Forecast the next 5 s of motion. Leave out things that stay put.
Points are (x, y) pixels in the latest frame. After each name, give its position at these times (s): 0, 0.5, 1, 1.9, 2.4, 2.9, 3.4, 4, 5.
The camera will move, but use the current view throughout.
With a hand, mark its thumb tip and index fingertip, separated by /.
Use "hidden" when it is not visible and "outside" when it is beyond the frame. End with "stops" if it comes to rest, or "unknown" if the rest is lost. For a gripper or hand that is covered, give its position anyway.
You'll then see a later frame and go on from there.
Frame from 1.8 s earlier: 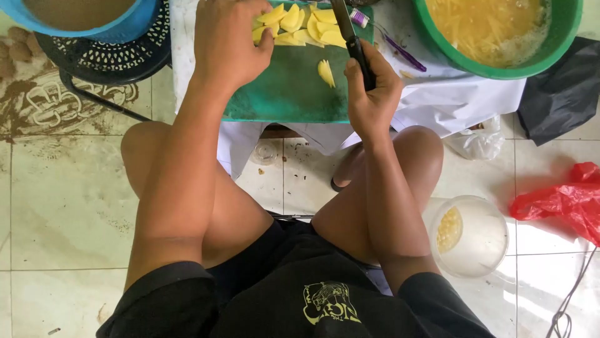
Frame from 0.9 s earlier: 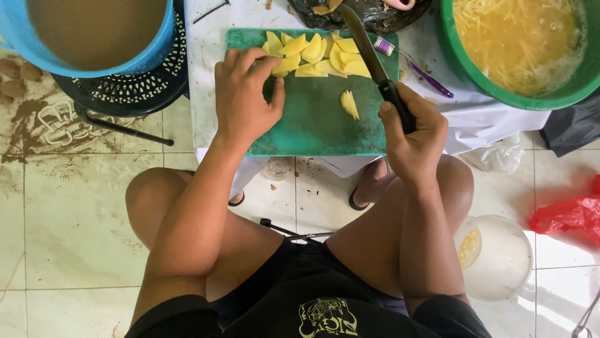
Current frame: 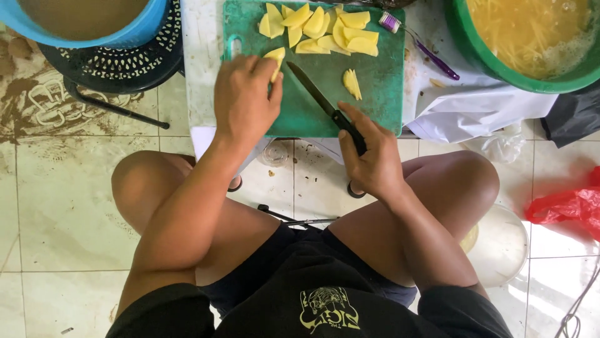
black-handled kitchen knife: (328, 108) (319, 106) (313, 113) (314, 116) (311, 112) (313, 114) (315, 111) (314, 114) (326, 108)
yellow potato slice: (275, 71) (295, 90) (296, 93) stops
left hand: (275, 75)/(272, 74) (293, 98)/(295, 97) (290, 97)/(293, 98) (292, 97)/(295, 97) (292, 94)/(293, 94) (291, 94)/(293, 91) (291, 93)/(293, 94) stops
right hand: (345, 138)/(341, 105) (337, 135)/(324, 107) (333, 149)/(322, 119) (334, 152)/(322, 122) (329, 148)/(320, 115) (334, 152)/(322, 121) (337, 149)/(324, 117) (336, 150)/(323, 119) (345, 146)/(335, 114)

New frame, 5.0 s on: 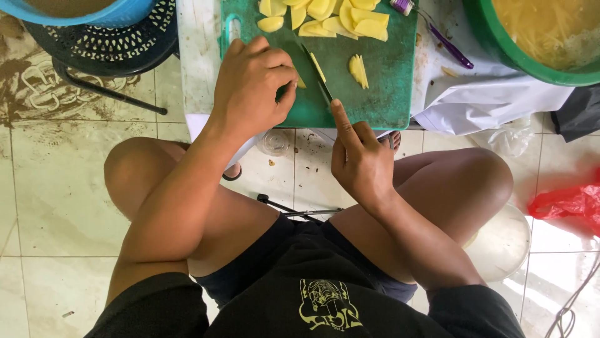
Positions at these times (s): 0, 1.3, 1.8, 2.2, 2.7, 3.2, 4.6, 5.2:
black-handled kitchen knife: (328, 95) (310, 96) (327, 102) (316, 104) (306, 94) (329, 104) (330, 100) (315, 105)
right hand: (347, 137)/(337, 103) (332, 136)/(320, 102) (348, 142)/(336, 112) (339, 143)/(324, 109) (326, 133)/(316, 99) (351, 144)/(339, 113) (350, 141)/(339, 110) (338, 143)/(324, 110)

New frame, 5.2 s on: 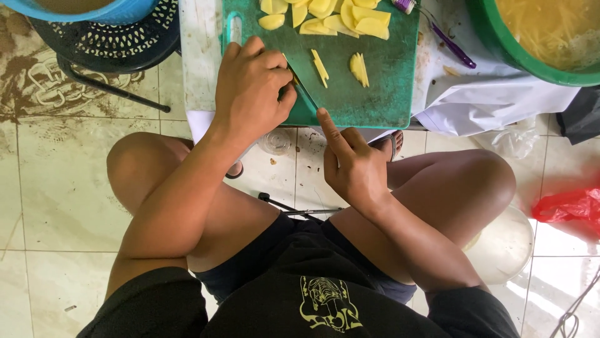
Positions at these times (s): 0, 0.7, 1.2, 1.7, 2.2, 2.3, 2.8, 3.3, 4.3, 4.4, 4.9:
black-handled kitchen knife: (315, 105) (333, 99) (314, 108) (354, 112) (351, 114) (351, 115) (378, 93) (353, 82) (306, 74) (307, 74) (302, 75)
yellow potato slice: (294, 81) (292, 75) (291, 71) (335, 72) (337, 61) (339, 63) (344, 57) stops
rounded yellow potato slice: (272, 22) (272, 22) (272, 22) (272, 22) (272, 22) (272, 22) (268, 16) (270, 37) (294, 58) stops
left hand: (289, 79)/(286, 80) (287, 78)/(283, 81) (261, 60)/(264, 58) (320, 100)/(329, 84) (333, 102)/(337, 76) (334, 96)/(340, 69) (261, 30)/(258, 14) (264, 37)/(269, 35) (285, 52)/(290, 54) (285, 53)/(290, 55) (284, 58)/(286, 54)
right hand: (338, 143)/(324, 110) (354, 138)/(341, 107) (338, 144)/(323, 113) (368, 143)/(353, 122) (366, 149)/(349, 126) (366, 149)/(350, 126) (383, 133)/(381, 105) (360, 123)/(356, 91) (316, 114)/(312, 79) (316, 114)/(313, 80) (309, 113)/(309, 80)

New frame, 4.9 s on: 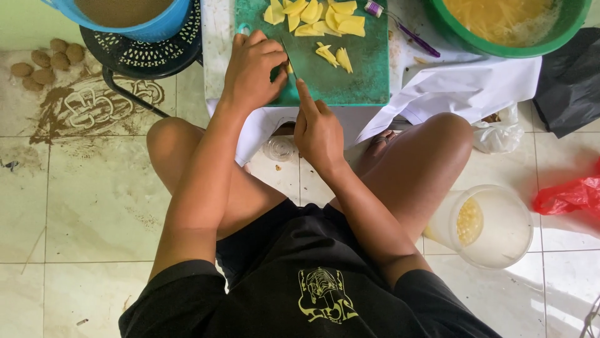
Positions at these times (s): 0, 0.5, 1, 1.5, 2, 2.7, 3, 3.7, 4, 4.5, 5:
right hand: (304, 109)/(302, 82) (306, 114)/(301, 86) (309, 114)/(304, 86) (305, 119)/(301, 90) (303, 116)/(300, 86) (304, 123)/(300, 92) (302, 123)/(300, 91) (301, 123)/(299, 93) (301, 123)/(298, 92) (311, 114)/(308, 86) (303, 121)/(298, 90)

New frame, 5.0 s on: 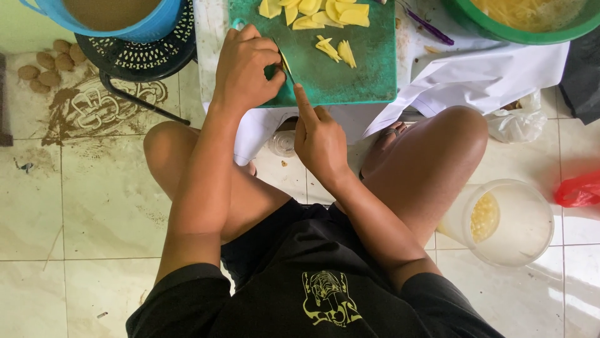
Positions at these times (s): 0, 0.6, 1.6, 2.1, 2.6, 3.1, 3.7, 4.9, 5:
black-handled kitchen knife: (293, 82) (299, 76) (293, 77) (306, 75) (317, 73) (334, 79) (344, 67) (302, 87) (301, 86)
rounded yellow potato slice: (284, 66) hidden (283, 58) (301, 57) (311, 57) (324, 53) stops
yellow potato wedge slice: hidden hidden hidden hidden hidden hidden (281, 11) (278, 63) (276, 63)
left hand: (280, 67)/(279, 65) (280, 67)/(278, 67) (276, 66)/(279, 63) (271, 61)/(276, 65) (279, 63)/(291, 55) (317, 85)/(323, 59) (288, 19)/outside (268, 62)/(270, 49) (265, 72)/(273, 66)
right hand: (305, 118)/(298, 86) (310, 112)/(304, 82) (302, 112)/(298, 81) (318, 112)/(312, 82) (333, 108)/(324, 82) (344, 107)/(332, 83) (350, 97)/(344, 73) (312, 120)/(311, 90) (311, 119)/(310, 88)

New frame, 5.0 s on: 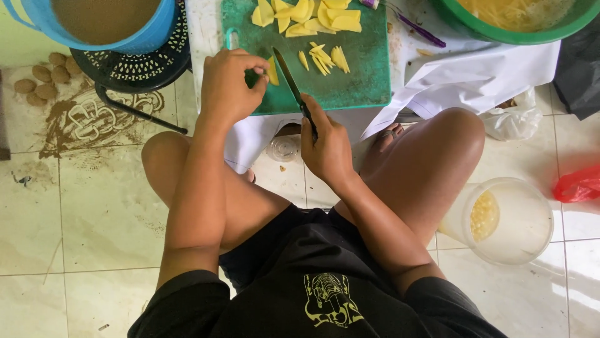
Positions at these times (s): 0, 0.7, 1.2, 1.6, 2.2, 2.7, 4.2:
right hand: (307, 124)/(305, 94) (303, 124)/(298, 94) stops

